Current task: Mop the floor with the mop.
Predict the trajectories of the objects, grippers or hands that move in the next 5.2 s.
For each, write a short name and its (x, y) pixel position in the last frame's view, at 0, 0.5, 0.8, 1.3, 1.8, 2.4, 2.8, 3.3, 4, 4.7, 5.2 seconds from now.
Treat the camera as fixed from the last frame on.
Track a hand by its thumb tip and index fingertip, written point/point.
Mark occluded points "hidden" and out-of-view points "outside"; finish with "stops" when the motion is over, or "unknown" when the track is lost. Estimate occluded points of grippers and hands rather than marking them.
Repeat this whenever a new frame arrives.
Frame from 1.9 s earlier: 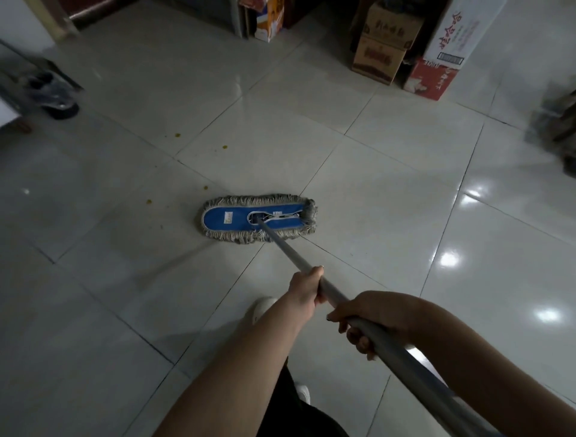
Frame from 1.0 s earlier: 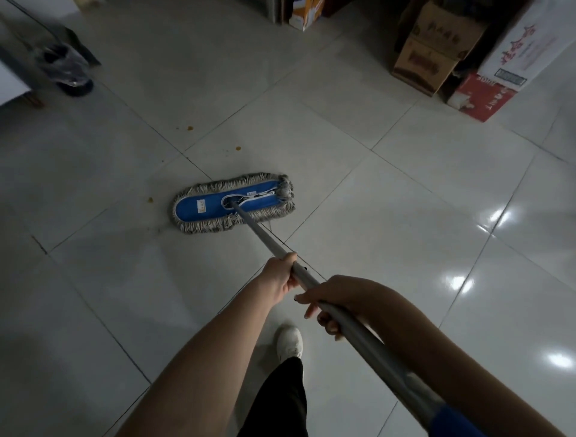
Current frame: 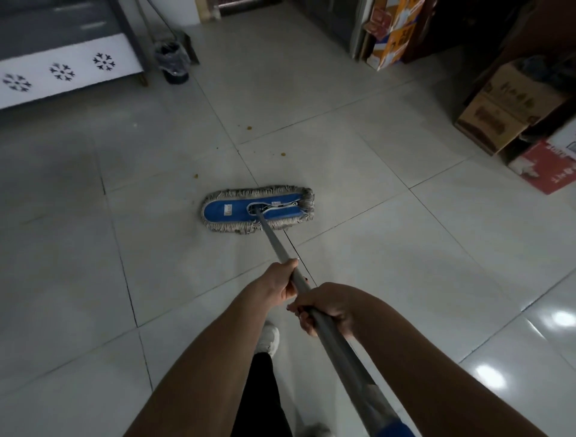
blue flat mop with metal pole: (277, 247) (323, 365) (304, 350) (230, 253) (173, 160) (164, 92) (153, 70) (173, 62) (261, 91) (322, 147) (379, 173)
left hand: (299, 261)/(300, 272) (348, 359)/(355, 378) (328, 348)/(332, 366) (261, 263)/(263, 277) (201, 172)/(205, 183) (186, 110)/(189, 117) (171, 87)/(174, 95) (195, 79)/(195, 84) (279, 104)/(281, 109) (342, 162)/(344, 170) (395, 187)/(395, 197)
right hand: (291, 315)/(298, 309) outside outside (252, 320)/(255, 317) (177, 192)/(176, 182) (164, 113)/(166, 106) (146, 82)/(148, 83) (178, 77)/(180, 72) (280, 108)/(285, 103) (351, 180)/(360, 173) (412, 208)/(423, 205)

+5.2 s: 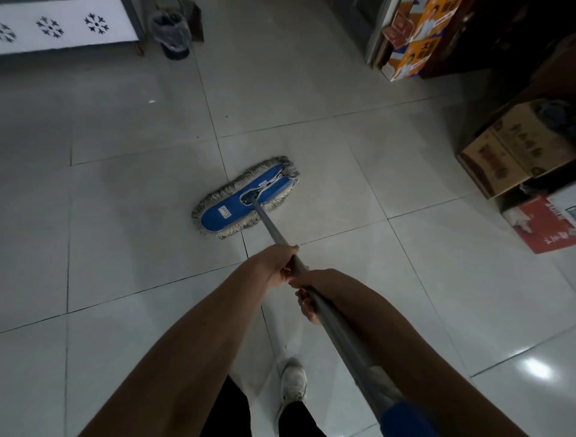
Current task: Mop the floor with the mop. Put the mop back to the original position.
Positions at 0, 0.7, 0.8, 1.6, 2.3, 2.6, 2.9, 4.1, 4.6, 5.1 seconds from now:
blue flat mop with metal pole: (275, 233) (247, 173) (239, 159) (225, 64) outside outside outside outside outside outside
left hand: (301, 248)/(300, 259) (270, 188)/(272, 201) (261, 174)/(264, 188) (241, 81)/(244, 95) (222, 17)/(220, 21) outside outside outside outside outside
right hand: (290, 289)/(299, 292) (256, 212)/(261, 213) (245, 197)/(251, 197) (226, 83)/(230, 80) (205, 4)/outside outside outside outside outside outside

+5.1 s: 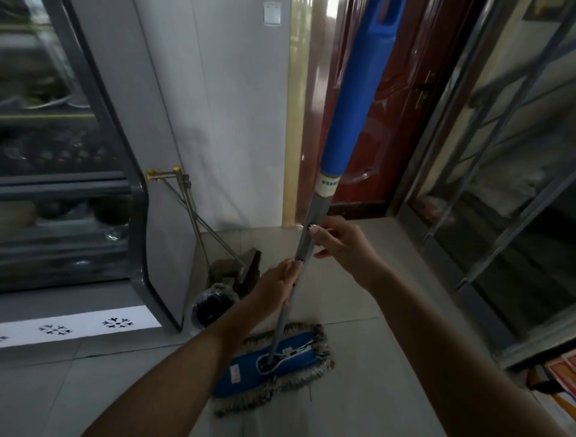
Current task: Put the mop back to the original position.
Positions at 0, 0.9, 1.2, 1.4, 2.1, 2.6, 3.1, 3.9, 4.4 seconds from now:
blue flat mop with metal pole: (299, 261) (287, 227) (285, 208) (295, 191) (363, 149) (354, 116) (330, 80) (290, 52) (249, 59)
left hand: (299, 261)/(301, 277) (298, 213)/(296, 227) (301, 168)/(302, 189) (311, 140)/(314, 162) (370, 99)/(376, 119) (359, 75)/(364, 95) (332, 47)/(339, 64) (285, 24)/(293, 43) (244, 41)/(253, 56)
right hand: (309, 229)/(307, 235) (290, 164)/(278, 187) (294, 107)/(282, 138) (312, 73)/(297, 107) (386, 33)/(372, 60) (361, 24)/(353, 48) outside/(329, 18) outside/(282, 4) (240, 3)/(240, 20)

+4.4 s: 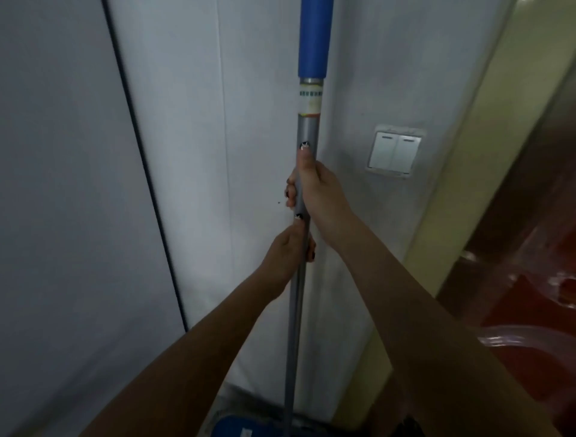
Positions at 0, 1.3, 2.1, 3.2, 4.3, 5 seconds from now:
blue flat mop with metal pole: (299, 261) (210, 263) (188, 263) (183, 344) stops
left hand: (299, 214)/(315, 246) (199, 235)/(216, 243) (174, 231)/(186, 241) (126, 231)/(115, 230) outside outside
right hand: (300, 142)/(292, 180) (191, 220)/(194, 231) (166, 223)/(167, 225) (152, 224)/(172, 225) outside/(20, 406) outside

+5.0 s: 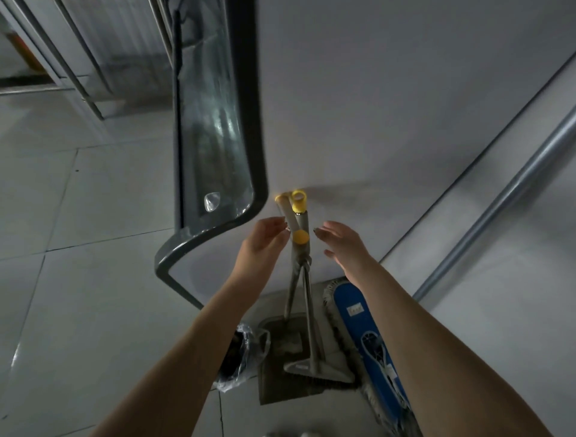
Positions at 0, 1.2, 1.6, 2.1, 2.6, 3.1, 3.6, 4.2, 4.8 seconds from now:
grey broom with yellow loop cap: (309, 302) (321, 299) (336, 290) (310, 282) (299, 271) (312, 264) (322, 261) stops
left hand: (288, 232)/(286, 221) (296, 242)/(299, 217) (298, 254)/(299, 225) (288, 275)/(296, 222) (296, 282)/(301, 226) (310, 284)/(306, 232) (310, 277)/(301, 230) (309, 283)/(300, 227) (308, 279)/(299, 224)
right hand: (311, 227)/(321, 224) (315, 250)/(314, 252) (350, 237)/(334, 237) (329, 205)/(310, 213) (311, 218)/(292, 218) (301, 219)/(304, 215) (295, 267)/(295, 227) (296, 267)/(287, 227) (300, 271)/(295, 223)

